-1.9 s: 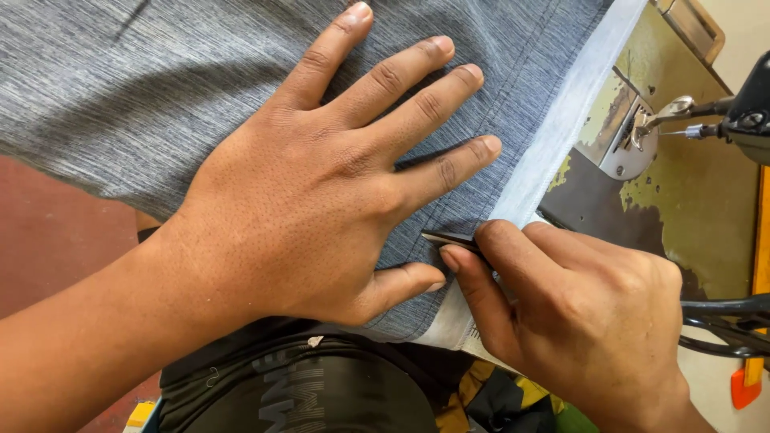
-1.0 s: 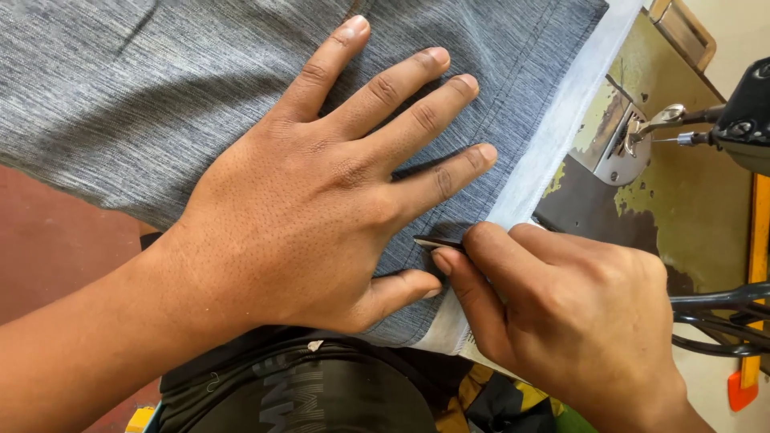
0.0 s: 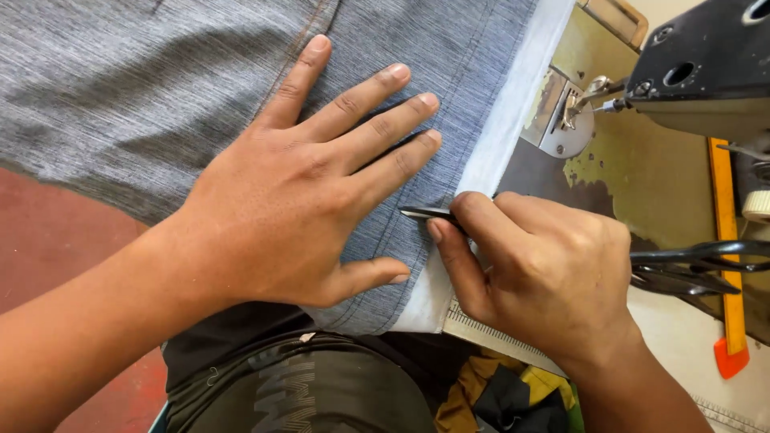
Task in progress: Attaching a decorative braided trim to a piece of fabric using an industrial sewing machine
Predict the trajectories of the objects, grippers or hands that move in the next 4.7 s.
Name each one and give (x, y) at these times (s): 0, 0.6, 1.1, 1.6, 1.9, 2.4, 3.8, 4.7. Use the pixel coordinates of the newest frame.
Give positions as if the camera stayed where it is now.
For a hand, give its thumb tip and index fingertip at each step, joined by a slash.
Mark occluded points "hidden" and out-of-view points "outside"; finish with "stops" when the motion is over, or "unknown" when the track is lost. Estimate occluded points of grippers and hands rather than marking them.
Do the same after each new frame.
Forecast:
gray-blue fabric garment panel: (265, 108) (278, 119) (275, 118) (273, 116) (274, 114) (274, 118) (272, 127) (271, 129)
small black thread snips: (439, 215) (438, 209) (435, 207) (434, 208) (436, 208) (431, 205) (427, 232) (426, 234)
left hand: (410, 276)/(433, 139) (404, 277)/(432, 138) (405, 278)/(431, 136) (402, 278)/(429, 135) (401, 278)/(430, 138) (403, 281)/(429, 136) (411, 263)/(432, 129) (412, 261)/(431, 130)
right hand: (439, 214)/(479, 241) (437, 205)/(477, 234) (437, 204)/(481, 237) (435, 207)/(483, 240) (437, 209)/(481, 238) (434, 205)/(473, 236) (428, 230)/(465, 258) (427, 232)/(469, 265)

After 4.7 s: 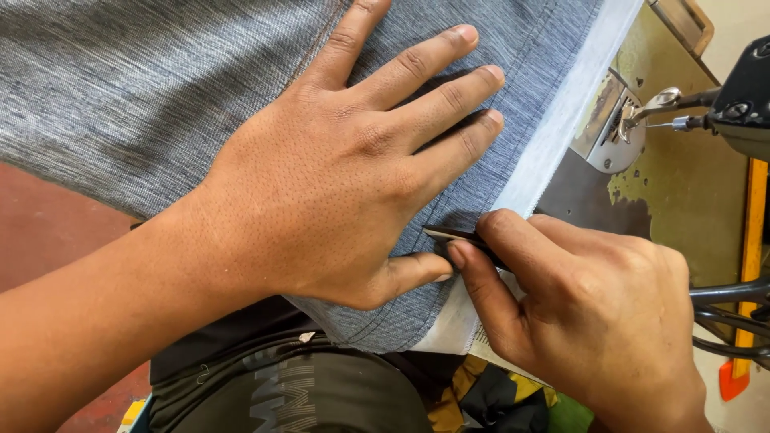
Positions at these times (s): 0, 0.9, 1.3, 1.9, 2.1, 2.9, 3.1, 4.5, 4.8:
small black thread snips: (464, 237) (483, 199) (472, 220) (464, 221) (462, 222) (465, 223) (461, 221) (456, 253) (449, 251)
left hand: (452, 268)/(489, 120) (436, 282)/(475, 126) (434, 279)/(477, 128) (434, 285)/(475, 127) (433, 285)/(476, 128) (436, 283)/(480, 127) (437, 283)/(478, 128) (427, 293)/(479, 123) (427, 295)/(479, 125)
right hand: (465, 235)/(511, 275) (482, 199)/(521, 227) (471, 220)/(511, 247) (463, 221)/(504, 256) (467, 218)/(508, 263) (461, 221)/(507, 257) (456, 220)/(501, 260) (453, 255)/(498, 282) (444, 250)/(503, 289)

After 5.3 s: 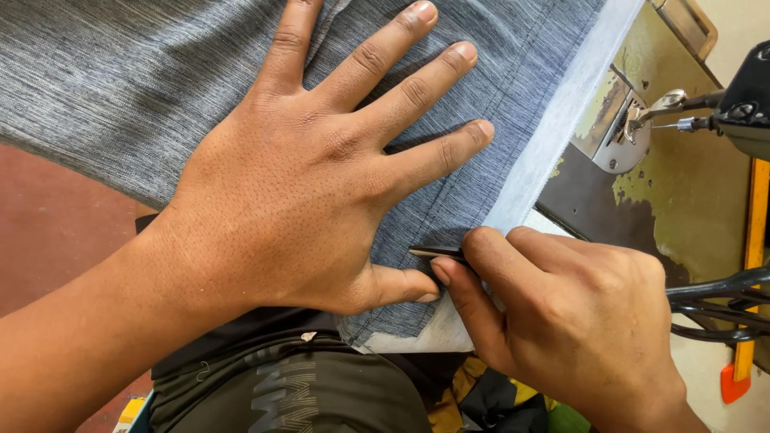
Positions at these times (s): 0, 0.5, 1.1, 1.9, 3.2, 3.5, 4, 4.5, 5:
gray-blue fabric garment panel: (313, 102) (307, 104) (283, 129) (288, 134) (286, 126) (285, 129) (283, 131) (276, 125) (277, 125)
small black thread snips: (451, 255) (442, 247) (450, 266) (441, 274) (438, 272) (439, 273) (435, 268) (453, 263) (423, 288)
left hand: (436, 292)/(483, 131) (418, 320)/(479, 143) (419, 309)/(468, 182) (418, 313)/(466, 181) (421, 307)/(471, 181) (428, 311)/(467, 182) (409, 286)/(464, 184) (415, 323)/(472, 168) (425, 324)/(472, 163)
right hand: (445, 256)/(499, 287) (436, 246)/(493, 288) (445, 264)/(494, 296) (433, 275)/(492, 311) (430, 270)/(484, 312) (432, 272)/(486, 310) (429, 267)/(481, 308) (448, 264)/(493, 298) (414, 287)/(459, 303)

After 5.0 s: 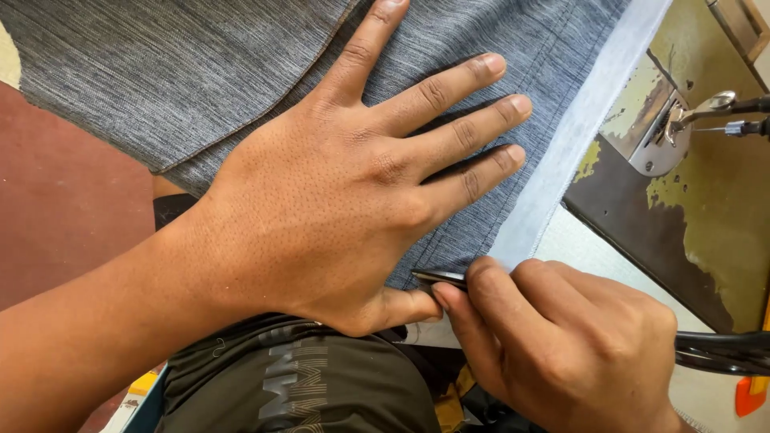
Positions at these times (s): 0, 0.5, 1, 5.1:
gray-blue fabric garment panel: (319, 102) (313, 45) outside (398, 69)
small black thread snips: (452, 279) (529, 244) hidden hidden
left hand: (456, 315)/(516, 153) (487, 272)/(532, 73) (508, 284)/(560, 139) outside
right hand: (444, 277)/(488, 296) (530, 253)/(562, 275) (689, 287)/(703, 284) (485, 351)/(553, 296)

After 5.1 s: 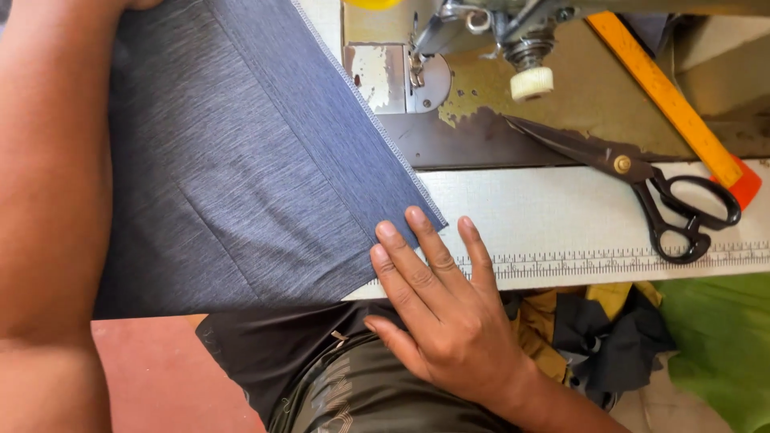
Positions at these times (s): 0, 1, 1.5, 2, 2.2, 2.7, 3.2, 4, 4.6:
gray-blue fabric garment panel: (247, 168) (293, 177) (264, 178) (223, 178) (200, 179) stops
red, white and navy patterned trim: hidden hidden hidden outside outside outside (527, 349) (512, 353) (497, 398)
white strip: hidden hidden hidden outside outside (245, 335) (493, 386) hidden hidden
left hand: (248, 1)/outside (519, 130)/(525, 111) unknown
right hand: (365, 315)/(374, 255) (750, 380)/(748, 344) outside outside outside outside (636, 379)/(628, 352) (569, 377)/(576, 343) (555, 368)/(554, 333)

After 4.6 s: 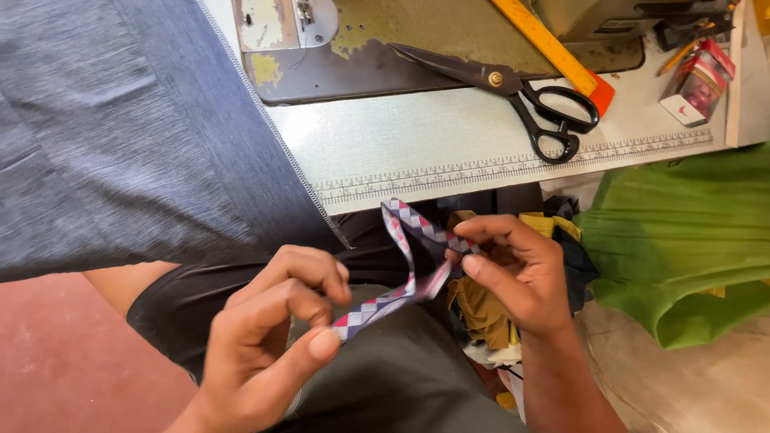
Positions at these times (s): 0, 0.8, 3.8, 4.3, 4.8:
gray-blue fabric garment panel: (132, 138) (132, 138) (105, 127) (116, 135) (151, 141)
red, white and navy patterned trim: (407, 271) (348, 349) (203, 109) (197, 131) (233, 137)
large black-handled tailor's scissors: (499, 81) (499, 81) (499, 81) (497, 67) outside
left hand: (333, 330)/(322, 339) (319, 393)/(286, 402) unknown
right hand: (466, 257)/(462, 227) (393, 369)/(398, 354) (305, 278)/(309, 248) (441, 155)/(461, 70) (281, 177)/(255, 87)

